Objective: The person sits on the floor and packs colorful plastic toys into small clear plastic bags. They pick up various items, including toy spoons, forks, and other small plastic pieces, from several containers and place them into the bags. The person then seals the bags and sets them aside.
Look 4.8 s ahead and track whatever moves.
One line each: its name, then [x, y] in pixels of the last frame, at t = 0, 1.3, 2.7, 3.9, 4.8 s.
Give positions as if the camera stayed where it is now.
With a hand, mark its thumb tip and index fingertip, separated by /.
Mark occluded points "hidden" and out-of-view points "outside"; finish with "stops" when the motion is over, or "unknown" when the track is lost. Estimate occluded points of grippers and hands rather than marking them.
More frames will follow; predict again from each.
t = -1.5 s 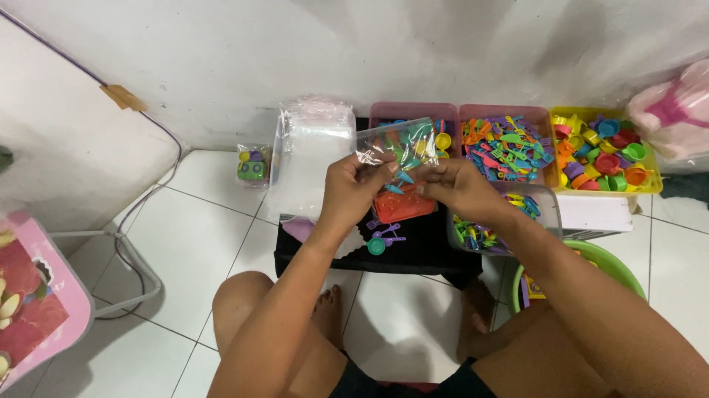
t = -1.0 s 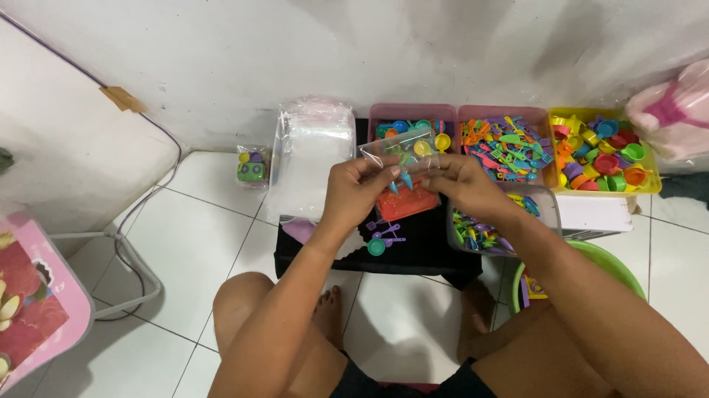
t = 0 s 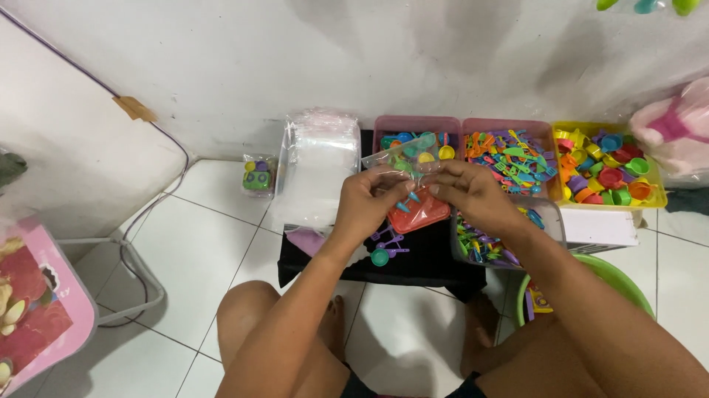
clear plastic bag with orange toy tray: [411, 186] [419, 179] [379, 172] [413, 191] [431, 215]
pair of pink toy pieces: hidden hidden hidden [433, 205] [465, 175]
left hand: [413, 189]/[408, 179] [420, 190]/[413, 174] [360, 154]/[370, 131] [392, 169]/[401, 155] [428, 200]/[435, 189]
right hand: [437, 189]/[426, 172] [439, 178]/[432, 163] [422, 212]/[423, 209] [440, 207]/[438, 201] [475, 174]/[467, 156]

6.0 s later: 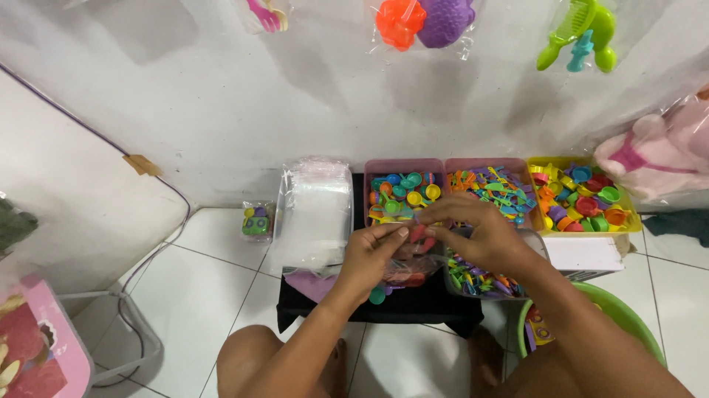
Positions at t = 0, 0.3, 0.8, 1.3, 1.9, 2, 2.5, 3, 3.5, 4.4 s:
clear plastic bag with orange toy tray: [412, 250] [407, 231] [392, 232] [396, 222] [389, 219] [389, 219] [388, 203] [383, 204] [385, 220] [387, 228]
pair of pink toy pieces: [422, 238] [415, 220] [392, 217] [394, 219] [388, 215] [393, 222] [394, 210] [391, 216] [393, 225] [392, 234]
left hand: [404, 233]/[412, 224] [392, 220]/[399, 208] [374, 211]/[375, 197] [379, 217]/[381, 206] [375, 209]/[376, 199] [373, 207]/[375, 197] [380, 219]/[380, 210] [380, 214]/[379, 206] [380, 217]/[377, 211] [380, 221]/[376, 225]
right hand: [428, 230]/[418, 220] [421, 246]/[429, 189] [408, 236]/[398, 232] [413, 228]/[403, 223] [394, 250]/[392, 240] [394, 251]/[392, 240] [402, 241]/[397, 231] [399, 242]/[391, 236] [405, 245]/[401, 240] [414, 256]/[410, 247]

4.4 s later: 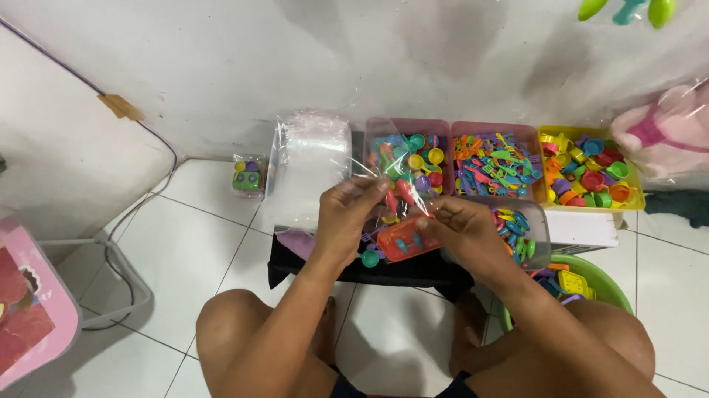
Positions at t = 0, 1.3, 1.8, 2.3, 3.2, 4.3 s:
pair of pink toy pieces: [399, 197] [403, 197] [402, 201] [404, 200] [411, 204] [417, 208]
left hand: [387, 182]/[382, 186] [399, 184]/[394, 188] [396, 186]/[392, 195] [399, 186]/[393, 191] [409, 187]/[404, 194] [412, 194]/[407, 194]
right hand: [421, 222]/[417, 212] [426, 208]/[427, 197] [424, 211]/[422, 196] [435, 200]/[429, 190] [438, 197]/[429, 193] [439, 195]/[433, 195]

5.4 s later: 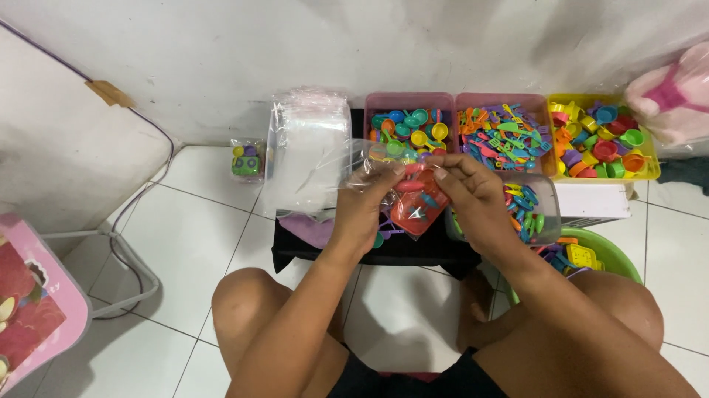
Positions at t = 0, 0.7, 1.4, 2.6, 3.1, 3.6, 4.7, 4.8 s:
clear plastic bag with orange toy tray: [393, 180] [392, 182] [404, 187] [391, 182] [394, 178] [397, 171] [370, 171] [366, 167]
pair of pink toy pieces: [411, 178] [417, 184] [433, 188] [418, 181] [420, 184] [417, 185] [403, 198] [399, 194]
left hand: [408, 167]/[403, 170] [415, 166]/[408, 165] [429, 175]/[421, 173] [401, 167]/[394, 167] [403, 168]/[399, 162] [404, 166]/[404, 169] [327, 140]/[349, 122] [327, 139]/[349, 121]
right hand: [439, 173]/[429, 161] [434, 167]/[433, 160] [457, 164]/[450, 163] [419, 202]/[428, 152] [419, 197]/[428, 157] [439, 168]/[434, 158] [417, 194]/[418, 178] [417, 192]/[419, 179]

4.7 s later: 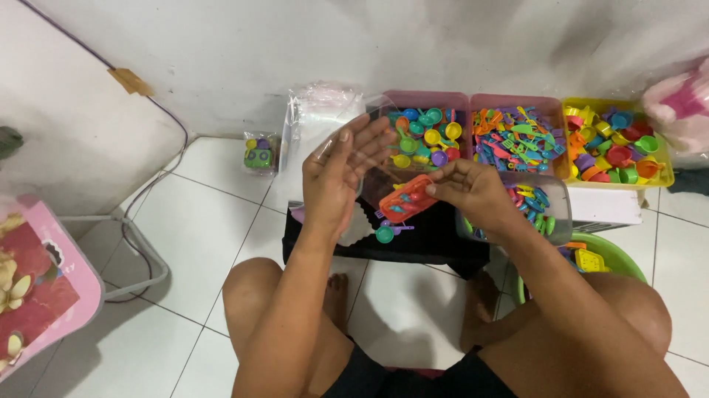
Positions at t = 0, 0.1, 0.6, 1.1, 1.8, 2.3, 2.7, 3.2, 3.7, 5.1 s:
clear plastic bag with orange toy tray: [382, 166] [379, 162] [359, 147] [366, 138] [385, 160] [427, 192] [438, 203] [420, 204] [419, 179] [432, 182]
pair of pink toy pieces: [414, 193] [410, 190] [375, 179] hidden hidden hidden hidden hidden hidden hidden
purple toy utensil set: [397, 226] [397, 226] [397, 226] [387, 212] [451, 141] [493, 156] [520, 166] [658, 92] [505, 107] [483, 137]
left hand: [342, 133]/[364, 116] [343, 132]/[365, 115] [343, 128]/[354, 104] [352, 124]/[362, 100] [369, 144]/[386, 123] [427, 171]/[441, 164] [435, 182]/[451, 170] [418, 168]/[434, 161] [427, 156]/[440, 144] [424, 183]/[440, 159]
right hand: [428, 191]/[429, 175] [428, 189]/[430, 176] [404, 222]/[399, 210] [408, 214]/[407, 216] [466, 153]/[464, 141] [466, 165]/[462, 152] [476, 143]/[480, 134] [602, 77]/[609, 65] [495, 105]/[485, 113] [484, 138]/[470, 140]

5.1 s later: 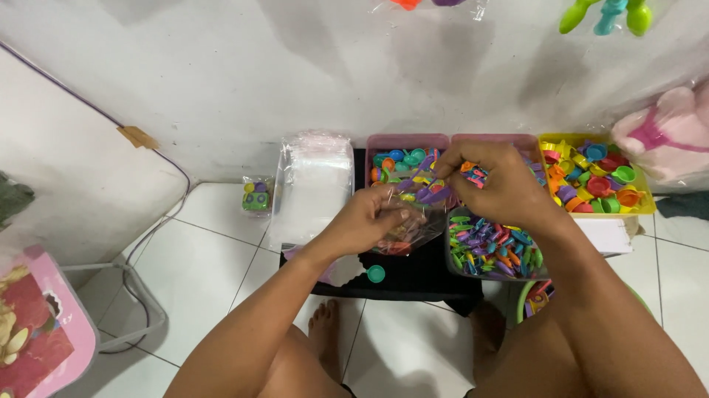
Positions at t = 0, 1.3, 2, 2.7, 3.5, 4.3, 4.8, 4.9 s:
clear plastic bag with orange toy tray: [412, 218] [411, 227] [410, 222] [413, 204] [416, 189] [421, 184] [427, 179] [425, 176]
purple toy utensil set: [425, 185] [422, 193] [425, 199] [417, 195] [417, 189] [433, 186] [430, 196] [427, 192]
left hand: [405, 219]/[419, 196] [410, 214]/[424, 199] [401, 206]/[417, 202] [398, 178]/[417, 165] [418, 210]/[425, 191] [415, 215]/[423, 197] [411, 220]/[419, 205] [410, 217]/[417, 200]
right hand: [454, 178]/[441, 180] [441, 185]/[428, 180] [442, 190]/[430, 186] [433, 191]/[440, 136] [435, 173]/[433, 162] [446, 154]/[440, 154] [439, 171]/[437, 154] [436, 179]/[432, 157]

